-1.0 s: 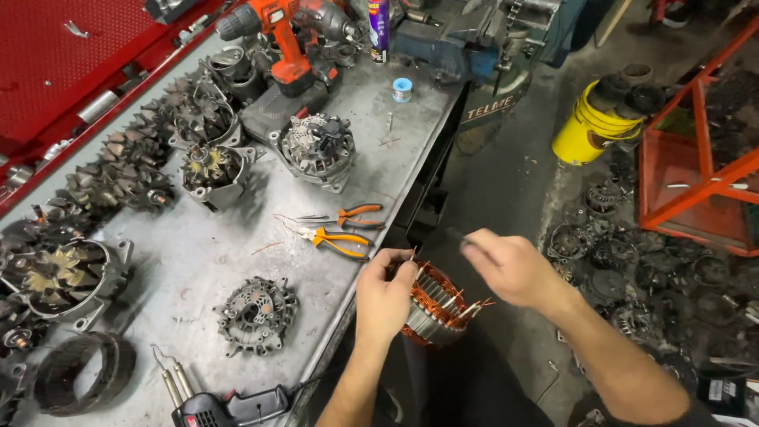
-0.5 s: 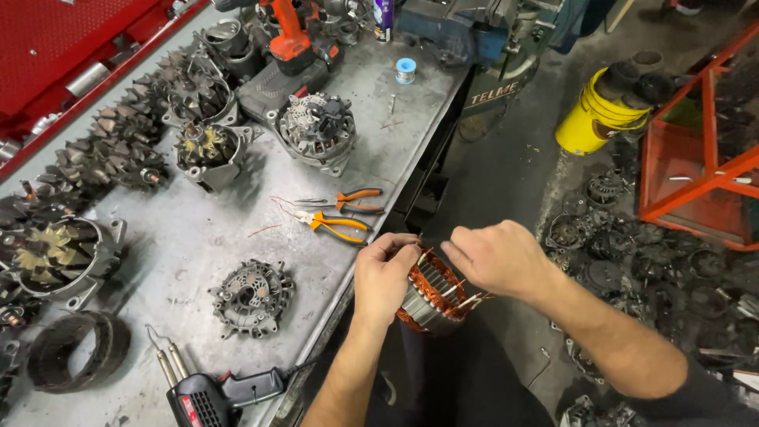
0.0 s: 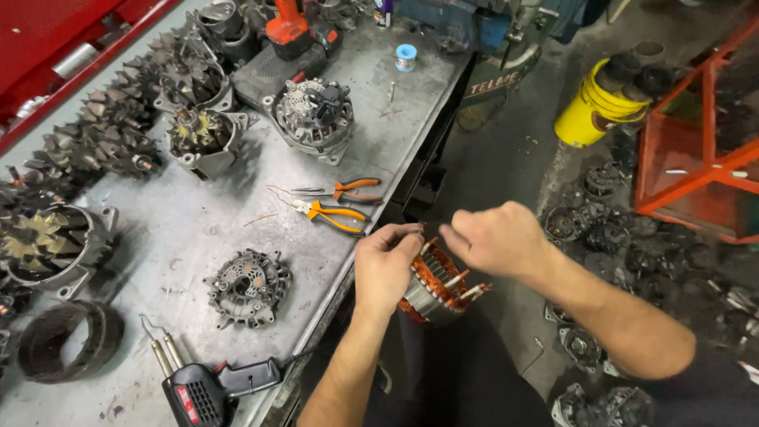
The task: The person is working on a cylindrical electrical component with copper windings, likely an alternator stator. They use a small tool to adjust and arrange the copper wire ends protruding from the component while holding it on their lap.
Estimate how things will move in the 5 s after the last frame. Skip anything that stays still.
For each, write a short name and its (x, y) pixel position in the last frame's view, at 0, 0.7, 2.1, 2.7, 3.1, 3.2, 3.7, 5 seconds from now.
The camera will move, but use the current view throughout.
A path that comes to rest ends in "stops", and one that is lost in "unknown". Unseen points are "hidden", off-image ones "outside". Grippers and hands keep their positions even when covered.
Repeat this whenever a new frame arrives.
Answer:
small dark scraping blade: (441, 229) (444, 232) (446, 229) (452, 230) (456, 220) (447, 244) (447, 238) (458, 227)

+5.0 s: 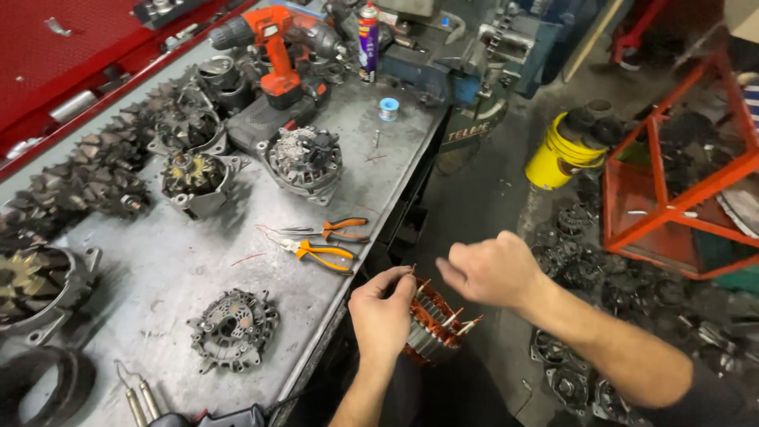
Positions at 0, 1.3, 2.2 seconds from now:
small dark scraping blade: (439, 261) (429, 273) (437, 261)

